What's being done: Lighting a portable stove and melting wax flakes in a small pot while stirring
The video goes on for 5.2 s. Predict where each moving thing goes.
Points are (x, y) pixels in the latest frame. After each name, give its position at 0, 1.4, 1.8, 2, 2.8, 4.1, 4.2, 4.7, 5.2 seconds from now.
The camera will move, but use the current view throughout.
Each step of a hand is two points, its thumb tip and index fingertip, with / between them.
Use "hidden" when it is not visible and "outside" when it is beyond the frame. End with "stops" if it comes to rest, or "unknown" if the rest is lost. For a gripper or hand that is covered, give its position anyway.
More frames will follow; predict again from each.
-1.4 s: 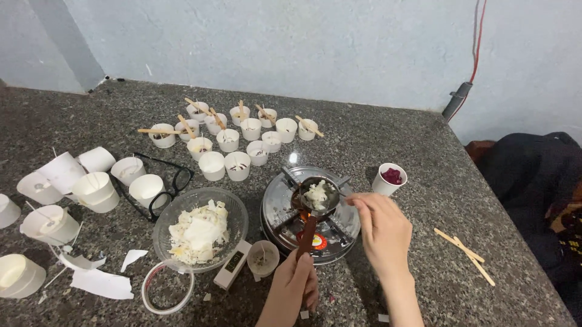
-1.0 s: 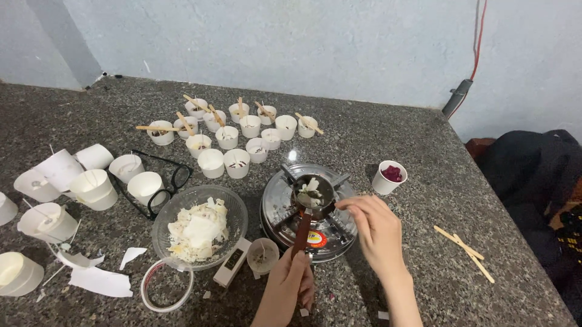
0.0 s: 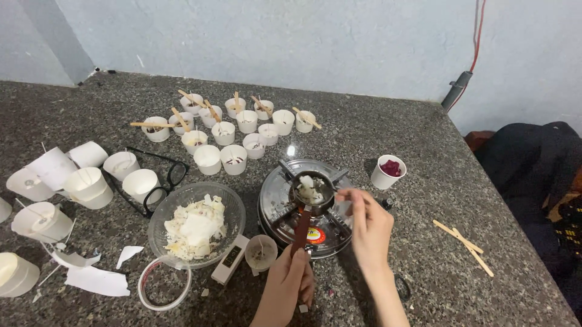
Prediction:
metal spoon: (333, 193) (337, 203) (341, 190) (344, 198) (338, 190) (330, 204) (329, 201) (342, 197) (338, 197)
right hand: (356, 195)/(343, 191) (360, 198)/(344, 202) (356, 195)/(347, 195) (367, 183)/(351, 195) (354, 197)/(344, 192) (347, 203)/(336, 202) (343, 203)/(333, 202) (359, 190)/(351, 196) (361, 185)/(345, 193)

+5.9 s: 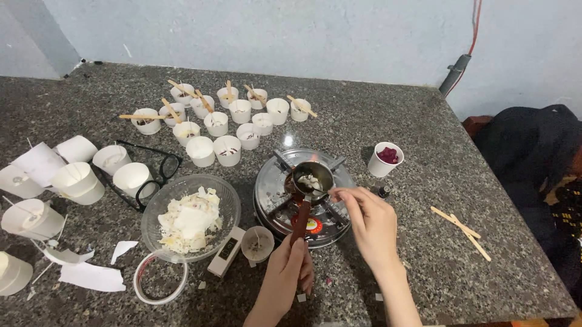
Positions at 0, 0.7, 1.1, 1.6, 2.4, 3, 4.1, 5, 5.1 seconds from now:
metal spoon: (327, 193) (330, 188) (330, 188) (334, 185) (336, 188) (341, 178) (336, 185) (343, 185) (343, 186)
right hand: (343, 194)/(332, 192) (344, 194)/(336, 190) (343, 193)/(336, 191) (355, 186)/(343, 188) (357, 174)/(339, 184) (366, 178)/(350, 179) (358, 180)/(341, 182) (363, 181)/(348, 186) (366, 179)/(349, 185)

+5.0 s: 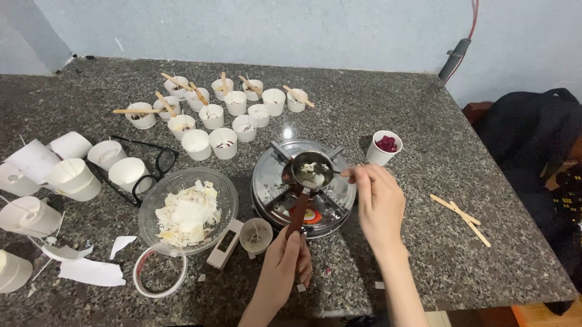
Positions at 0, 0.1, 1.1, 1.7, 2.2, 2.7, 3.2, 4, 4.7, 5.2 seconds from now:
left hand: (300, 234)/(309, 248) (300, 234)/(309, 248) (300, 231)/(308, 245) (298, 221)/(307, 220) (304, 209)/(308, 202) (311, 212)/(319, 204) (310, 217)/(325, 211) (299, 214)/(309, 225) stops
right hand: (359, 169)/(345, 175) (363, 167)/(345, 174) (307, 213)/(307, 237) (303, 212)/(291, 219) (306, 216)/(295, 216) (311, 214)/(301, 209) (344, 195)/(333, 219) (361, 173)/(348, 169) (361, 163)/(346, 169) (347, 171)/(332, 170)

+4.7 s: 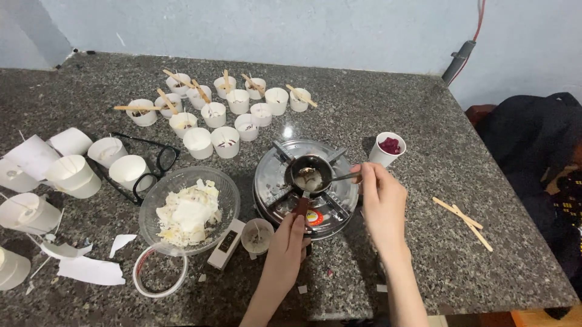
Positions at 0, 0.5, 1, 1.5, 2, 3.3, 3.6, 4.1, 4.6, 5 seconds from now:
left hand: (302, 218)/(313, 228) (303, 216)/(313, 226) (303, 219)/(315, 228) (304, 219)/(314, 231) (303, 219)/(314, 231) (306, 219)/(315, 216) (306, 218)/(316, 217) (304, 216)/(316, 223) stops
right hand: (367, 166)/(351, 171) (353, 174)/(337, 172) (355, 176)/(343, 174) (359, 183)/(342, 182) (356, 186)/(341, 185) (371, 166)/(353, 172) (363, 166)/(346, 177) (361, 172)/(344, 172) (355, 182)/(340, 184) (355, 178)/(345, 177)

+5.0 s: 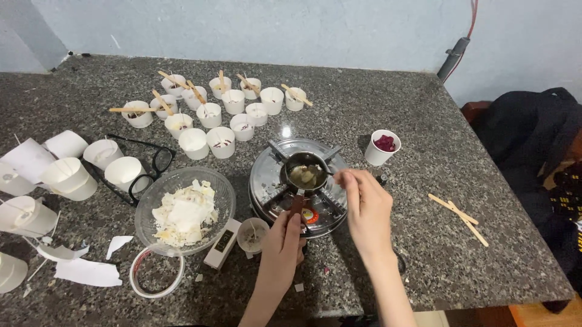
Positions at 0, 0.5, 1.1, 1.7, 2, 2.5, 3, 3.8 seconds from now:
right hand: (347, 176)/(337, 175) (356, 170)/(343, 173) (363, 167)/(345, 176) (351, 170)/(336, 170) (350, 168)/(334, 173) (357, 169)/(340, 169) (350, 176)/(333, 179) (353, 166)/(337, 177)

